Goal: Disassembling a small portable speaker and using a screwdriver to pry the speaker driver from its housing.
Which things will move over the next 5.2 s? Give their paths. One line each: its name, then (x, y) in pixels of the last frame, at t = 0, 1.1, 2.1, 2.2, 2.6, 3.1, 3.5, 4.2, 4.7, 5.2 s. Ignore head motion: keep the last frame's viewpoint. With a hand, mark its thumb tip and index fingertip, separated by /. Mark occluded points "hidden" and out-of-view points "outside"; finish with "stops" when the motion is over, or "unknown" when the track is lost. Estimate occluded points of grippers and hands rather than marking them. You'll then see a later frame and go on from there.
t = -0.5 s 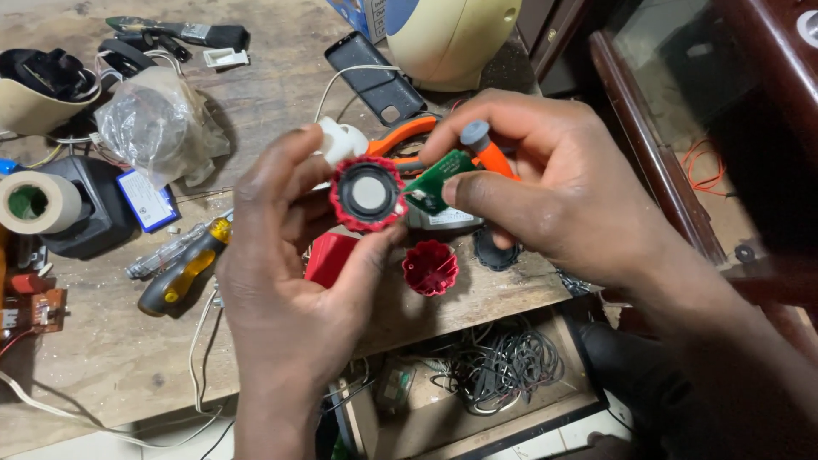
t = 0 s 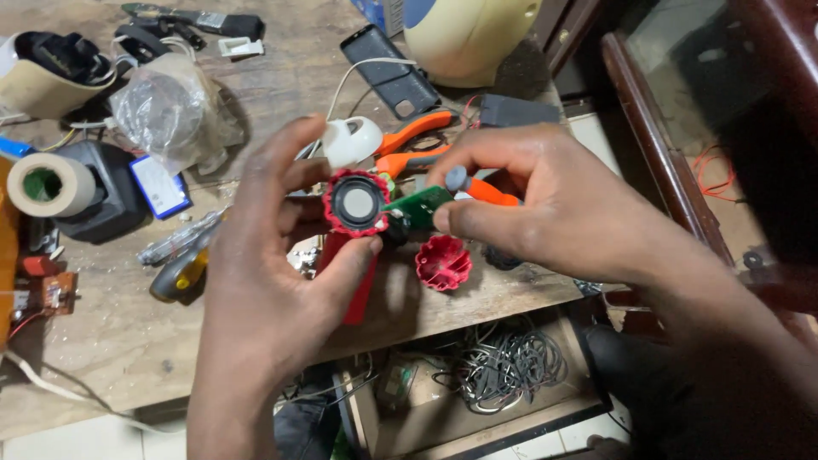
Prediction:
speaker driver in red housing with attached green circuit board: (357, 202) (281, 193) (276, 184) (280, 182) (225, 164) (202, 159) (161, 151) (147, 167) (145, 159) (178, 154)
orange screwdriver with grey cap: (483, 190) (542, 197) (475, 237) (456, 251) (478, 225) (347, 313) (437, 126) (449, 66) (423, 108) (428, 105)
red ribbed cylindrical speaker shell: (350, 281) (350, 281) (350, 281) (350, 281) (350, 281) (328, 278) (376, 152) (384, 65) (369, 70) (325, 89)
red scalloped end cap: (442, 262) (442, 262) (442, 262) (442, 262) (449, 263) (436, 270) (426, 276) stops
left hand: (363, 235)/(322, 117) (295, 239)/(239, 110) (288, 237)/(237, 109) (281, 230)/(234, 106) (187, 211)/(186, 103) (143, 205)/(177, 117) (63, 200)/(143, 116) (167, 223)/(106, 137) (149, 224)/(102, 116) (114, 213)/(163, 98)
right hand: (438, 214)/(429, 203) (495, 239)/(573, 230) (478, 299)/(431, 214) (453, 307)/(416, 228) (457, 299)/(434, 227) (364, 339)/(325, 268) (367, 155)/(369, 126) (380, 72)/(392, 54) (374, 108)/(384, 24) (382, 110)/(376, 77)

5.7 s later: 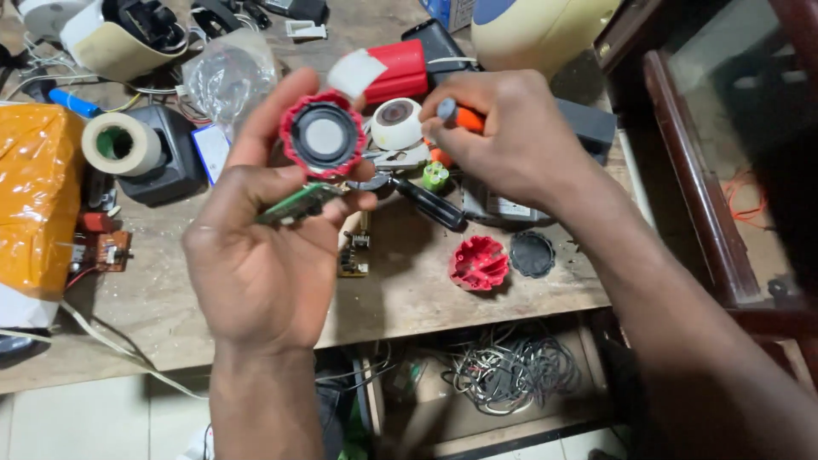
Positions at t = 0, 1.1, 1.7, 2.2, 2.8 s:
speaker driver in red housing with attached green circuit board: (325, 137) (430, 161) (436, 184) (433, 181) (417, 170)
orange screwdriver with grey cap: (464, 118) (561, 165) (549, 233) (585, 213) (629, 148)
black round speaker grille: (532, 254) (532, 254) (530, 256) (547, 231) (553, 171)
left hand: (290, 174)/(312, 78) (398, 187)/(424, 116) (410, 211)/(437, 141) (407, 208)/(435, 141) (390, 204)/(418, 129)
right hand: (433, 129)/(427, 126) (525, 219)/(523, 168) (529, 284)/(539, 226) (578, 230)/(579, 234) (586, 173)/(569, 166)

